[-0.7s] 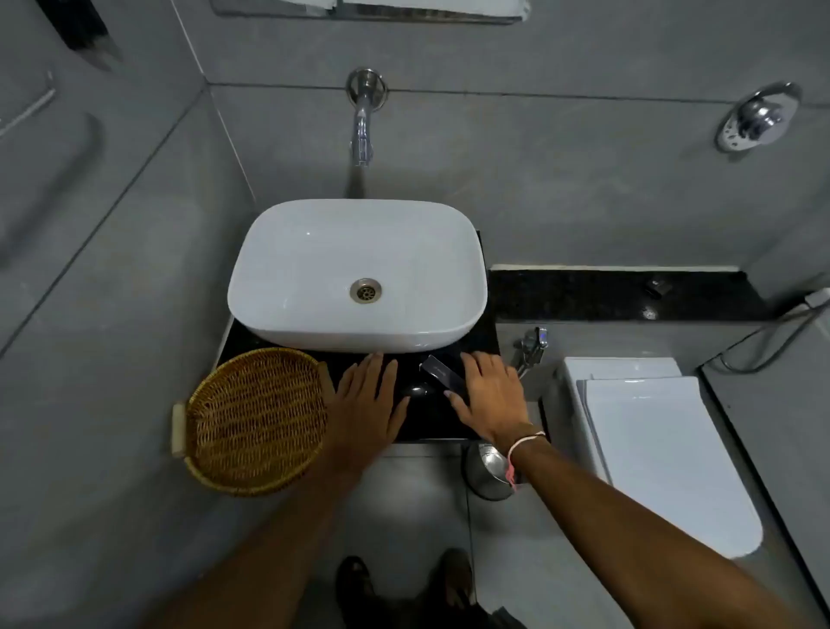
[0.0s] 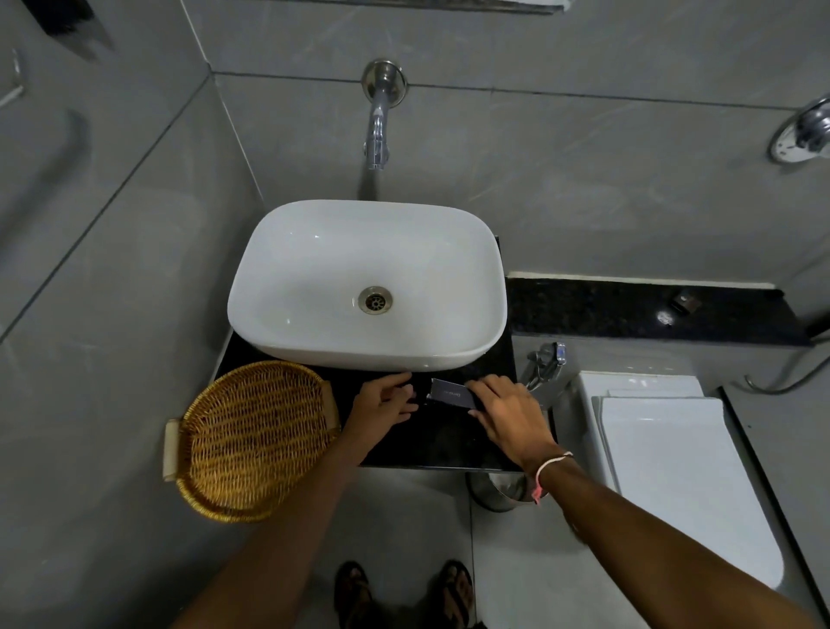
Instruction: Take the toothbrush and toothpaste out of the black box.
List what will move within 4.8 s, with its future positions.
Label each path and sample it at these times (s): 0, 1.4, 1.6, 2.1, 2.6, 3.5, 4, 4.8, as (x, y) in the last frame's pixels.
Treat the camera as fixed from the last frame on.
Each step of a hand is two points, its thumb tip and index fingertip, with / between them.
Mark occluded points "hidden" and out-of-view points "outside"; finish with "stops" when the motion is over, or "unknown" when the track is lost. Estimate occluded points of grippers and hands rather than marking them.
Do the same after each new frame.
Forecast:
long black cardboard box: (464, 397) (466, 380) (467, 373) (464, 357) (449, 359) (441, 337) (427, 340) (466, 326)
left hand: (407, 390)/(408, 375) (403, 390)/(410, 384) (399, 400)/(399, 379) (390, 384)/(418, 386) (416, 381)/(428, 382) (390, 371)/(422, 378) (396, 373)/(422, 377) (399, 391)/(408, 382)
right hand: (476, 411)/(469, 382) (465, 392)/(450, 360) (464, 388)/(447, 356) (459, 368)/(442, 370) (446, 369)/(431, 367) (455, 303)/(475, 259) (441, 315)/(461, 269) (495, 293)/(521, 260)

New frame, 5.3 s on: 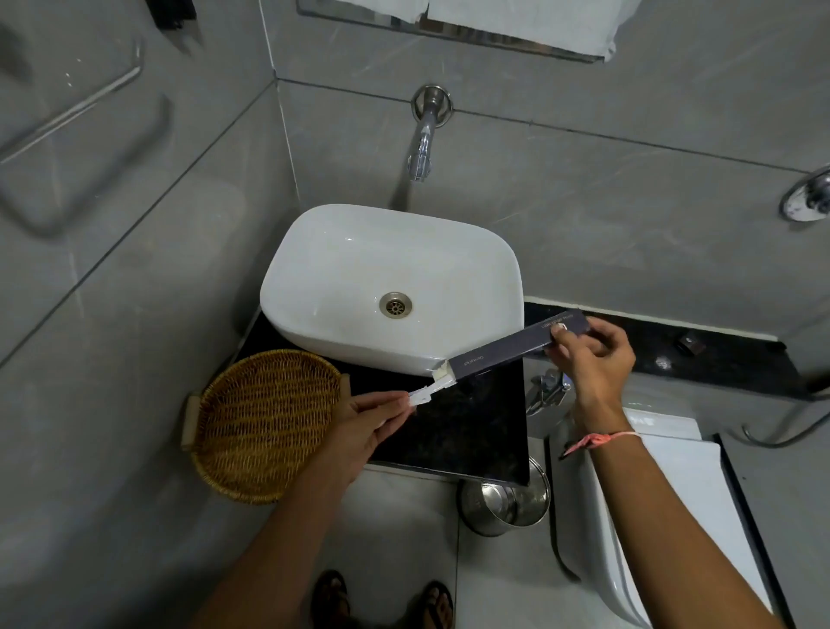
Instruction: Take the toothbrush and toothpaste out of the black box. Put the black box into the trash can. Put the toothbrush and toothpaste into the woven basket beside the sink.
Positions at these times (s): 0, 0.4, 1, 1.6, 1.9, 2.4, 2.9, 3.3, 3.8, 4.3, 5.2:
long black cardboard box: (516, 345) (526, 393) (554, 397) (562, 502) (537, 486) (529, 479) hidden hidden hidden hidden hidden
white toothbrush: (432, 388) (421, 387) (460, 405) (530, 411) (531, 398) (533, 399) (474, 392) (362, 404) (321, 394) (273, 391) (267, 377)
small toothpaste tube with red cap: (418, 401) (407, 398) (446, 415) (516, 420) (512, 408) (514, 407) (449, 396) (324, 401) (227, 411) (225, 421) (246, 415)
left hand: (406, 408)/(407, 399) (395, 403)/(399, 394) (437, 420)/(441, 410) (514, 426)/(512, 416) (516, 412)/(513, 403) (525, 407)/(515, 400) (456, 402)/(457, 392) (338, 400)/(335, 392) (227, 417)/(209, 393) (227, 424)/(212, 408) (241, 413)/(236, 410)
right hand: (559, 330)/(583, 321) (554, 438)/(536, 433) (534, 453)/(545, 437) (562, 524)/(574, 523) (546, 499)/(548, 499) (537, 466)/(560, 438) (540, 421)/(583, 369) (368, 408)/(362, 400) (349, 413)/(338, 416) (279, 403)/(278, 403) (304, 401)/(292, 377)

